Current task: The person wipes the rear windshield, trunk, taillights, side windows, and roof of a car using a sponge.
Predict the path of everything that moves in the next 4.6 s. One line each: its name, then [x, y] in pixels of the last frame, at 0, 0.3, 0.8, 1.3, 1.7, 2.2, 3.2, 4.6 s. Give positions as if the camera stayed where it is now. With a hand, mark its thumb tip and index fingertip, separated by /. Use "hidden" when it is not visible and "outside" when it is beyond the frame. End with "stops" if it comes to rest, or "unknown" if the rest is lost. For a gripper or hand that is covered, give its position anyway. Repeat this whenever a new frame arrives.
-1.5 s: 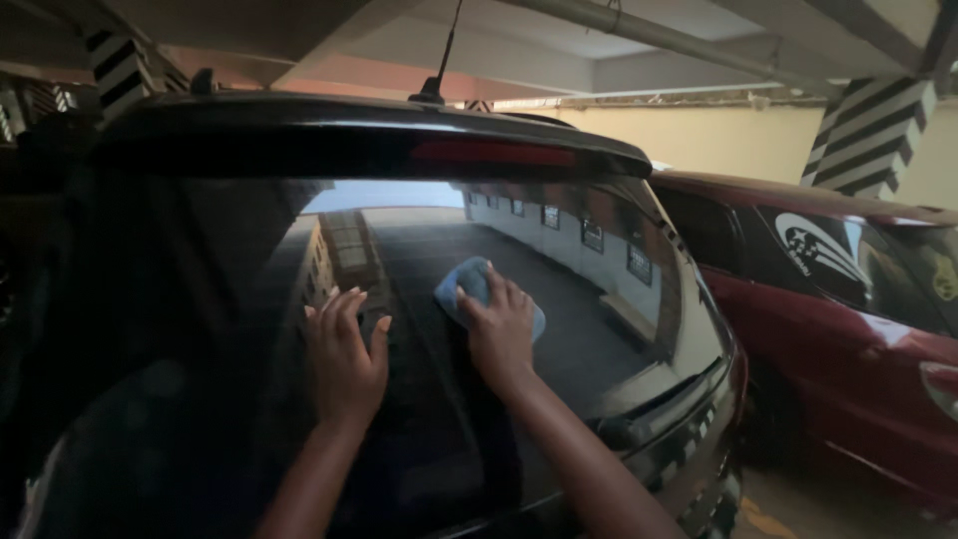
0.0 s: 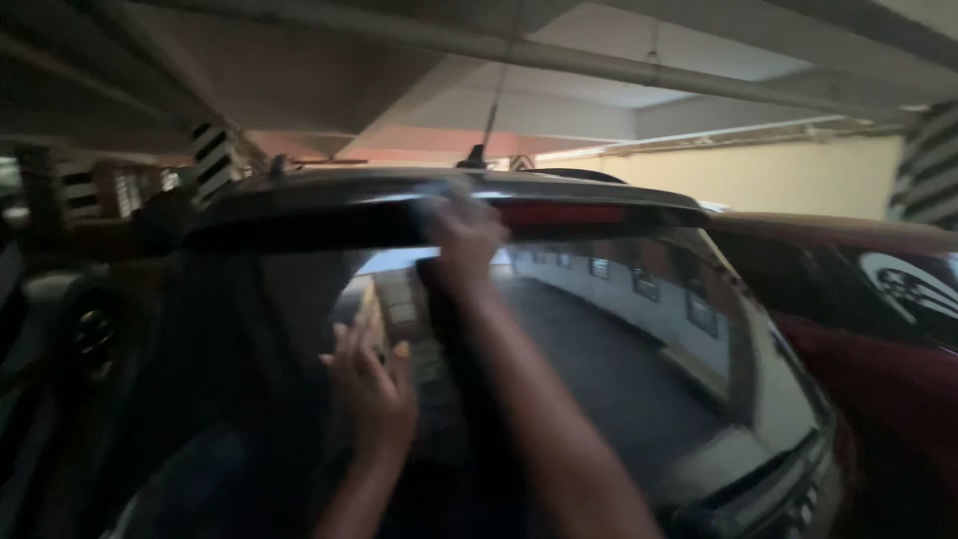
blue sponge: [454, 211] [436, 190] [595, 199] [383, 203] [537, 186] [391, 198] [560, 328] outside
left hand: [401, 349]/[369, 323] [405, 338]/[366, 311] [415, 287]/[368, 271] [387, 281]/[353, 260] [307, 291]/[274, 277] [319, 298]/[286, 276] [295, 295]/[267, 276] outside/[626, 527]
right hand: [434, 228]/[433, 202] [421, 202]/[413, 182] [578, 199]/[579, 185] [367, 225]/[360, 195] [520, 197]/[529, 168] [371, 211]/[370, 175] [546, 346]/[558, 312] outside

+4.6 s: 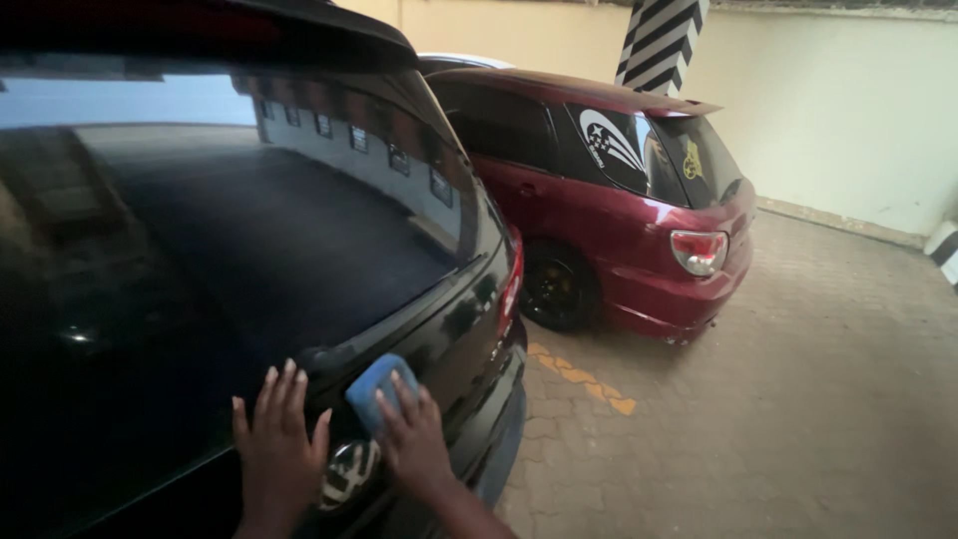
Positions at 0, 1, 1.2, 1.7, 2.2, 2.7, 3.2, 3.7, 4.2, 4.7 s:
blue sponge: [385, 395] [410, 379] [388, 394] [330, 365] [391, 326] [471, 267] [488, 295] [367, 395] [265, 440] outside
left hand: [325, 421]/[300, 379] [328, 394]/[290, 366] [319, 391]/[291, 363] [338, 405]/[289, 374] [319, 407]/[288, 380] [337, 389]/[302, 364] [346, 378]/[315, 355] [329, 383]/[307, 355] [80, 461]/[42, 430] outside
right hand: [380, 435]/[381, 393] [400, 412]/[411, 374] [377, 423]/[387, 374] [331, 384]/[336, 349] [402, 331]/[404, 313] [473, 268]/[484, 257] [488, 296]/[502, 276] [351, 427]/[355, 390] [267, 470]/[250, 432] outside/[21, 528]

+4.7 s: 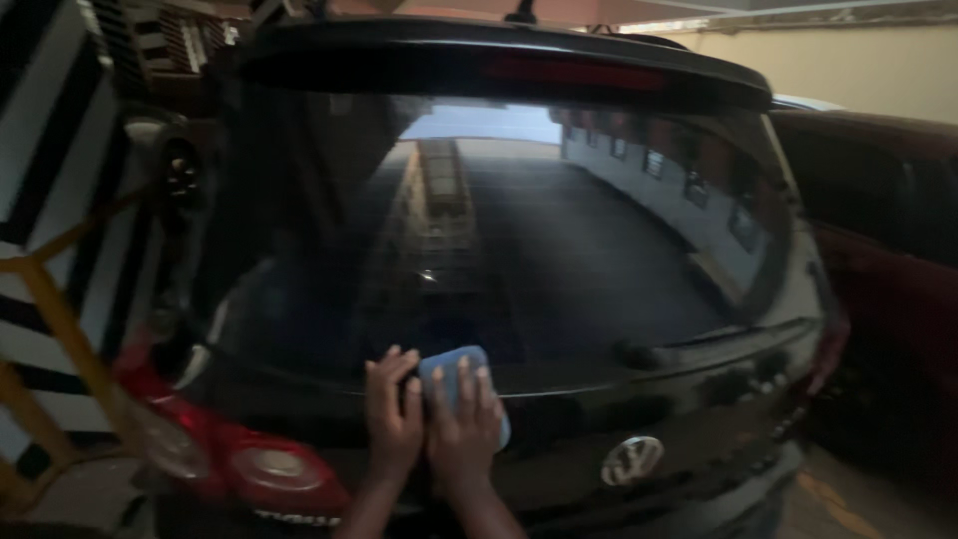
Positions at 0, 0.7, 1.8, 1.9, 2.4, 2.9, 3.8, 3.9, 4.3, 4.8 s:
blue sponge: [461, 394] [304, 372] [288, 374] [326, 377] [499, 379] [654, 411] [794, 392] [833, 362] [758, 252] [782, 161]
left hand: [411, 381]/[410, 359] [214, 419]/[237, 407] [226, 413]/[250, 408] [258, 403]/[279, 397] [443, 393]/[453, 386] [572, 381]/[576, 371] [615, 357]/[609, 353] [616, 349]/[610, 355] [738, 273]/[724, 264] [677, 263]/[638, 223]
right hand: [437, 407]/[444, 369] [276, 392]/[266, 353] [266, 407]/[246, 368] [299, 410]/[285, 371] [475, 403]/[476, 364] [623, 425]/[648, 396] [787, 385]/[821, 368] [827, 363]/[865, 351] [740, 270]/[757, 237] [757, 166]/[776, 147]

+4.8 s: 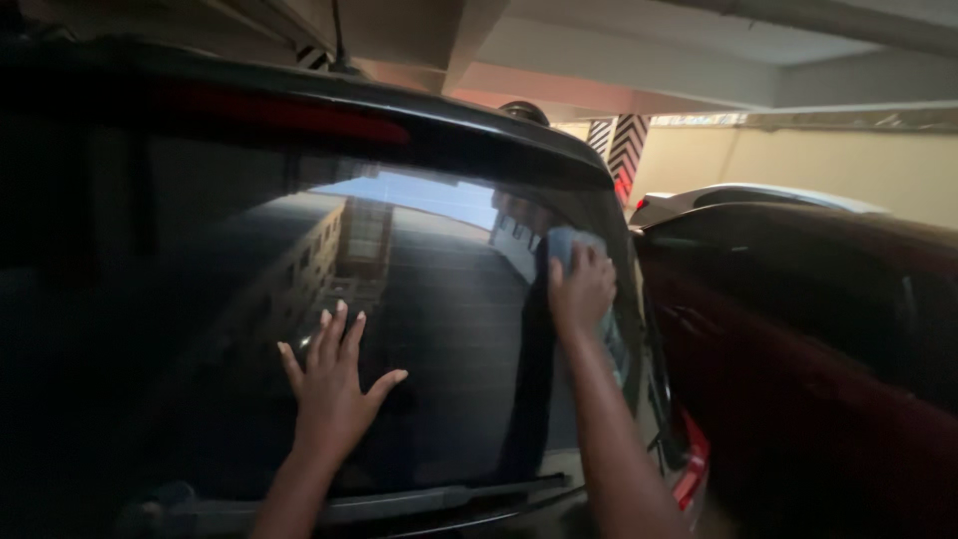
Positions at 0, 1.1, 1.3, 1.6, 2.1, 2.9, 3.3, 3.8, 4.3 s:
blue sponge: [576, 259] [502, 215] [512, 169] [476, 133] [432, 129] [413, 122] [495, 142] [621, 198] [570, 201]
left hand: [400, 376]/[358, 317] [402, 385]/[344, 326] [401, 384]/[346, 323] [362, 355]/[353, 330] [341, 349]/[335, 325] [352, 362]/[339, 334] [335, 359]/[327, 330] [322, 355]/[317, 329] [382, 409]/[330, 348]
right hand: [547, 262]/[569, 241] [484, 229]/[501, 198] [489, 182]/[507, 156] [452, 133]/[466, 110] [408, 149]/[419, 104] [386, 138]/[392, 99] [471, 156]/[481, 120] [616, 195]/[629, 182] [552, 200]/[568, 183]

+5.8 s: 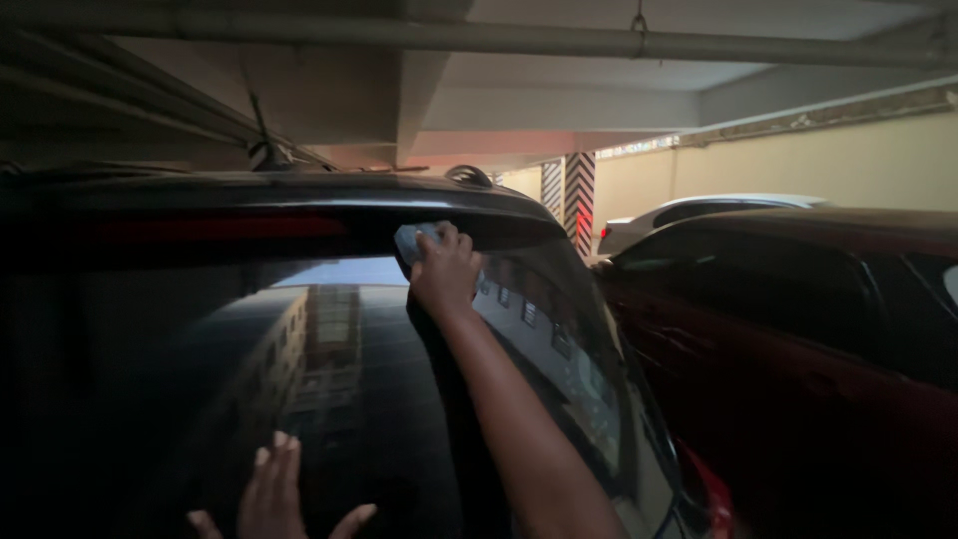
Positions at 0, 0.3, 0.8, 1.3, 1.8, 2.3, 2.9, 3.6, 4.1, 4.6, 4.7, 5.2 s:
blue sponge: [431, 252] [497, 243] [605, 282] [417, 388] [538, 326] [537, 317] [461, 268] [350, 534] [488, 508] [328, 531] [360, 463] [368, 352]
left hand: [366, 512]/[288, 444] [359, 502]/[290, 444] [376, 504]/[298, 444] [368, 493]/[288, 441] [367, 491]/[289, 438] [368, 497]/[287, 436] [364, 492]/[282, 435] outside/[254, 502] outside/[311, 520] outside outside outside
right hand: [419, 268]/[419, 237] [483, 256]/[486, 225] [602, 287]/[613, 275] [403, 427]/[385, 386] [512, 333]/[508, 321] [515, 338]/[503, 316] [434, 277]/[433, 276] outside outside/[458, 532] outside [324, 488]/[315, 453] [334, 365]/[340, 326]

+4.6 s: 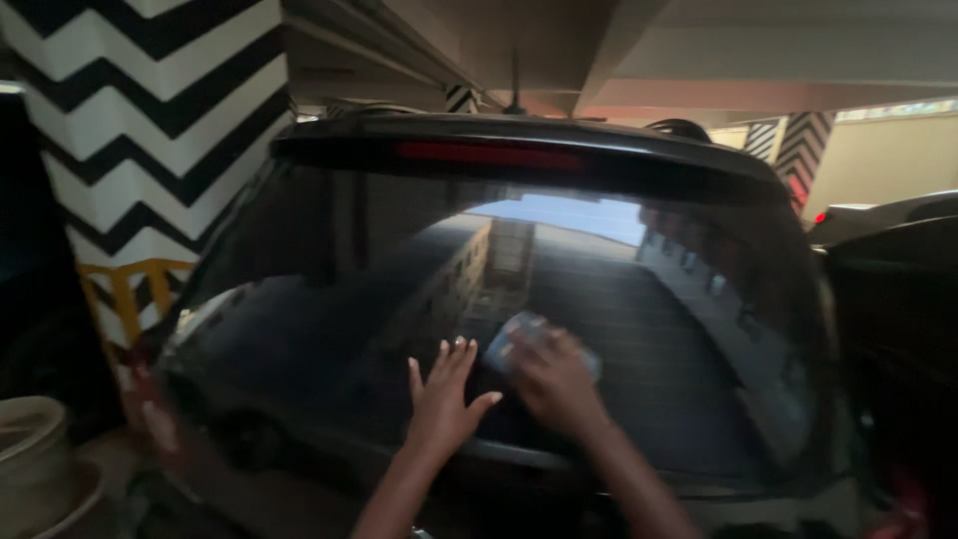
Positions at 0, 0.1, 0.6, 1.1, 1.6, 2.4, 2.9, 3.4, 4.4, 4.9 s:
blue sponge: [540, 352] [563, 321] [569, 259] [520, 195] [396, 228] [438, 270] [361, 359] [386, 393] [517, 318] [692, 370]
left hand: [500, 395]/[470, 340] [453, 396]/[423, 347] [328, 438]/[299, 395] [317, 353]/[300, 327] [340, 320]/[328, 293] [324, 336]/[304, 304] [299, 328]/[292, 310] [295, 339]/[283, 316] [371, 340]/[370, 329] [556, 418]/[548, 370]
right hand: [521, 379]/[515, 354] [536, 331]/[536, 307] [543, 264]/[552, 236] [499, 199]/[511, 182] [368, 238]/[369, 219] [423, 275]/[425, 253] [345, 374]/[344, 349] [371, 402]/[385, 366] [494, 320]/[509, 293] [662, 368]/[691, 346]

